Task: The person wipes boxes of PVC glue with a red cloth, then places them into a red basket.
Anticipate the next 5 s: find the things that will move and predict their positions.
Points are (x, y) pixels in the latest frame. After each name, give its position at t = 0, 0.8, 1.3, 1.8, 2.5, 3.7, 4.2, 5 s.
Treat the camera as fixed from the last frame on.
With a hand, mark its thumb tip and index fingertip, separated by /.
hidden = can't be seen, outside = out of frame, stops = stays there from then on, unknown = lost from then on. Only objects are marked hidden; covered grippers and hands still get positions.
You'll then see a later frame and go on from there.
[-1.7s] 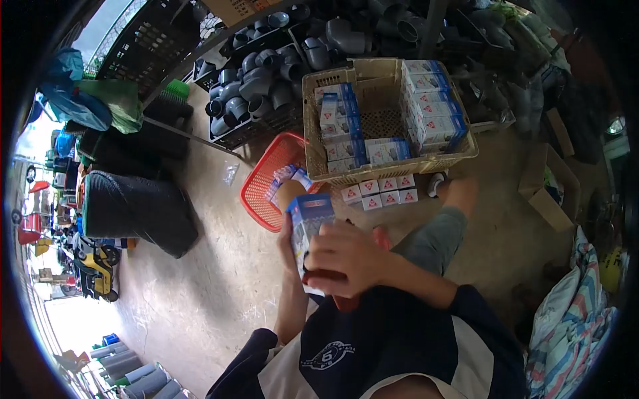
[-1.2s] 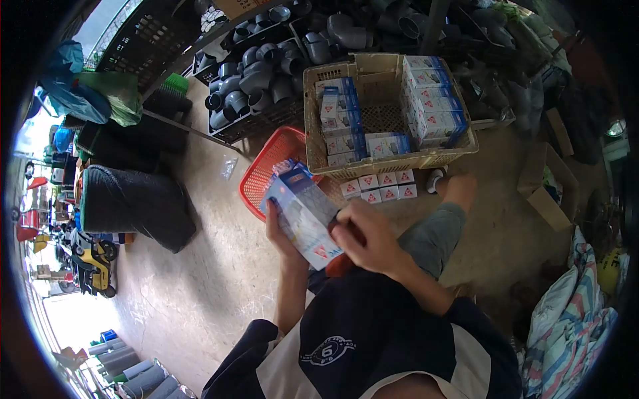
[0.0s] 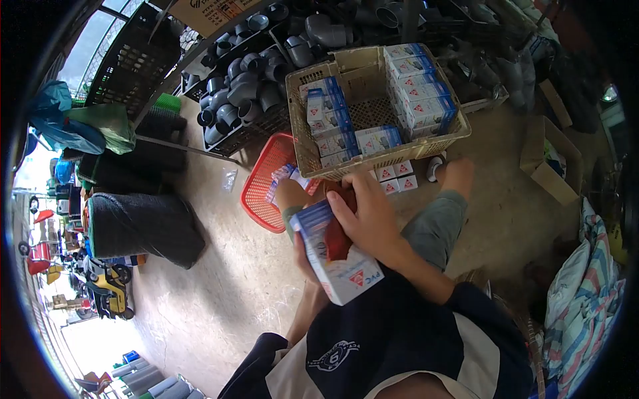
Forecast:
red cloth: (337, 219) (327, 272) (352, 246) (342, 249) (348, 220) (349, 227) (377, 274) (410, 205)
large blue and white glue box: (336, 253) (301, 221) (310, 219) (302, 230) (334, 258) (317, 212) (324, 223) (348, 217)
left hand: (294, 234)/(314, 206) (269, 212)/(295, 192) (277, 218)/(280, 185) (259, 221)/(280, 187) (308, 228)/(318, 208) (306, 204)/(324, 187) (311, 213)/(325, 204) (344, 206)/(351, 212)
right hand: (334, 196)/(345, 184) (311, 260)/(316, 244) (343, 216)/(350, 210) (331, 244)/(340, 231) (333, 208)/(342, 196) (334, 214)/(348, 202) (368, 266)/(371, 263) (407, 186)/(413, 193)

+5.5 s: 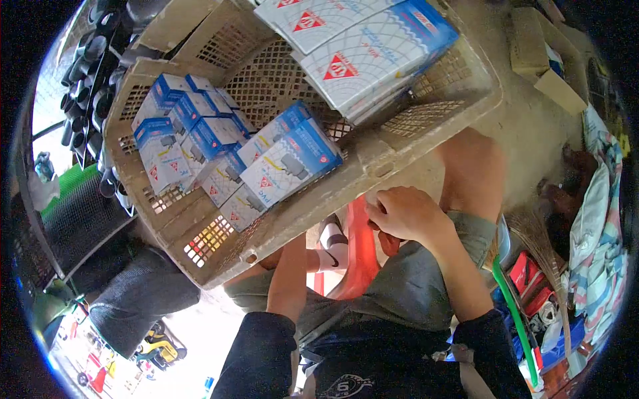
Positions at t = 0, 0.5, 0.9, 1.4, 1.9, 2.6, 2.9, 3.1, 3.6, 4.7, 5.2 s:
red cloth: (390, 240) (371, 229) (321, 263) (328, 289) (349, 311) (319, 309) (311, 296) (319, 294) (307, 281) (306, 277) (338, 255)
left hand: (292, 197)/(305, 195) (293, 206)/(299, 203) (300, 256)/(309, 232) (317, 304)/(295, 278) (347, 306)/(342, 274) (286, 310)/(269, 283) (294, 312)/(279, 284) (296, 309)/(277, 277) (274, 312)/(263, 295) (269, 302)/(263, 290) (296, 265)/(295, 255)
right hand: (371, 207)/(386, 211) (349, 216)/(363, 202) (303, 257)/(308, 245) (335, 277)/(321, 249) (349, 330)/(332, 307) (360, 310)/(324, 282) (343, 287)/(326, 255) (341, 294)/(323, 248) (357, 264)/(337, 235) (358, 254)/(355, 236) (354, 227)/(362, 213)

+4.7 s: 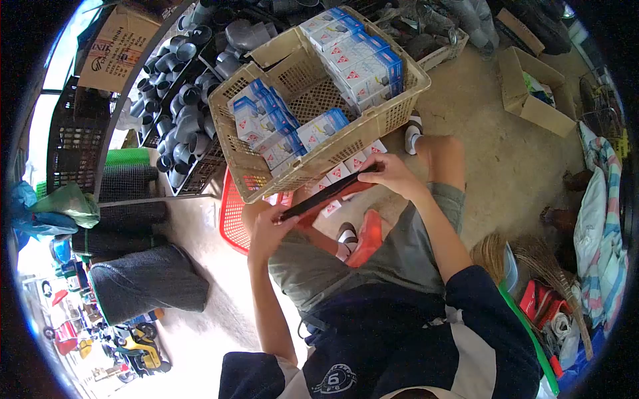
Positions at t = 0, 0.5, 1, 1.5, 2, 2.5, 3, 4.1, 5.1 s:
red cloth: (326, 198) (349, 203) (347, 190) (325, 205) (323, 200) (346, 199) (330, 192) (324, 195) (322, 205)
left hand: (294, 218)/(291, 211) (319, 202)/(319, 201) (332, 192)/(327, 188) (299, 208)/(296, 202) (305, 207)/(303, 201) (338, 210)/(333, 203) (321, 207)/(315, 196) (311, 211)/(313, 200) (317, 208)/(300, 191)
right hand: (361, 179)/(361, 172) (362, 180)/(369, 177) (353, 179)/(357, 172) (343, 191)/(344, 186) (344, 190)/(340, 179) (351, 179)/(339, 177) (351, 181)/(334, 173) (337, 203)/(330, 181) (335, 202)/(326, 185)

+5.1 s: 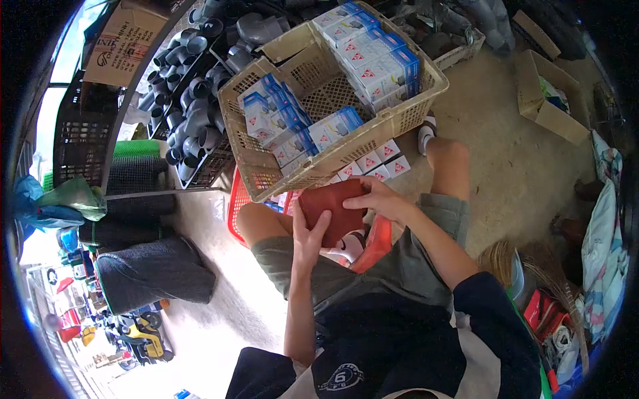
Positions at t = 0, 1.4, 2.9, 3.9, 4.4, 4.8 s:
red cloth: (332, 207) (366, 198) (314, 246) (253, 248) (254, 263) (257, 253)
small blue and white glue box: (256, 111) (321, 262) (269, 236) (269, 255) (246, 255) (259, 248)
left hand: (327, 211)/(310, 192) (293, 263)/(317, 243) (253, 249)/(238, 230) (251, 260)/(271, 230) (230, 266)/(250, 232) (239, 264)/(251, 234)
right hand: (346, 206)/(336, 187) (390, 199)/(364, 184) (338, 277)/(324, 243) (262, 285)/(246, 233) (270, 298)/(243, 259) (271, 284)/(243, 242)

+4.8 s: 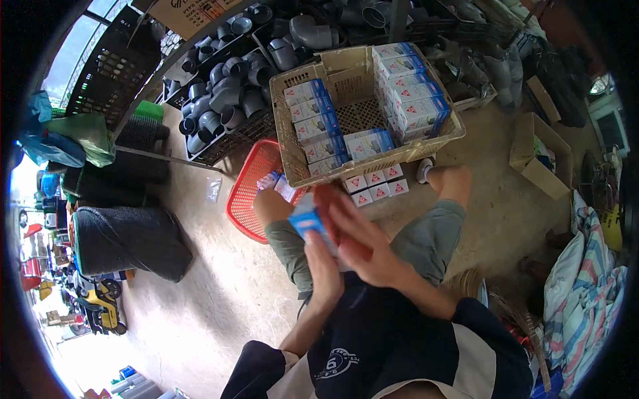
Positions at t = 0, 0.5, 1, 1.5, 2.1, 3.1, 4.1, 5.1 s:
red cloth: (337, 221) (340, 245) (342, 241) (371, 211) (344, 241) (340, 223) (341, 216) (376, 227)
small blue and white glue box: (312, 224) (311, 210) (291, 220) (330, 241) (315, 233) (304, 226) (317, 251) (338, 247)
left hand: (302, 233)/(308, 210) (307, 231)/(324, 207) (266, 230)/(294, 206) (303, 247)/(330, 219) (306, 236)/(331, 215) (310, 236)/(325, 213) (300, 239)/(315, 212) (323, 271)/(335, 227)
right hand: (340, 249)/(330, 211) (348, 270)/(328, 248) (358, 269)/(343, 244) (373, 231)/(364, 192) (342, 280)/(336, 240) (345, 267)/(328, 234) (330, 252)/(321, 217) (375, 230)/(349, 211)

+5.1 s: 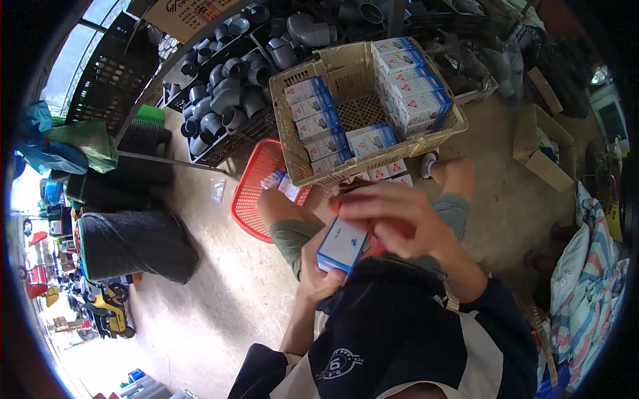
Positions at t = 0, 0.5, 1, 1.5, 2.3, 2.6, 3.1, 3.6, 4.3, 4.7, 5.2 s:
red cloth: (379, 224) (361, 231) (426, 203) (432, 191) (440, 206) (423, 204) (391, 216) (393, 218) (397, 222) stops
small blue and white glue box: (342, 245) (305, 230) (323, 235) (257, 233) (262, 207) (262, 207) hidden hidden hidden hidden hidden
left hand: (327, 270)/(339, 225) (334, 238)/(313, 213) (332, 244)/(329, 230) (253, 243)/(260, 237) (259, 227)/(267, 224) (298, 260)/(303, 256) (342, 301)/(348, 284) (386, 322)/(390, 316) (406, 307)/(402, 323) (413, 310)/(405, 328) (411, 310)/(415, 319)
right hand: (379, 227)/(352, 209) (368, 225)/(349, 216) (442, 185)/(429, 186) (450, 177)/(432, 173) (452, 191)/(443, 188) (427, 187)/(419, 189) (375, 203)/(385, 207) (372, 201)/(381, 205) (374, 203)/(384, 207) (374, 202)/(383, 212) (378, 202)/(386, 207)

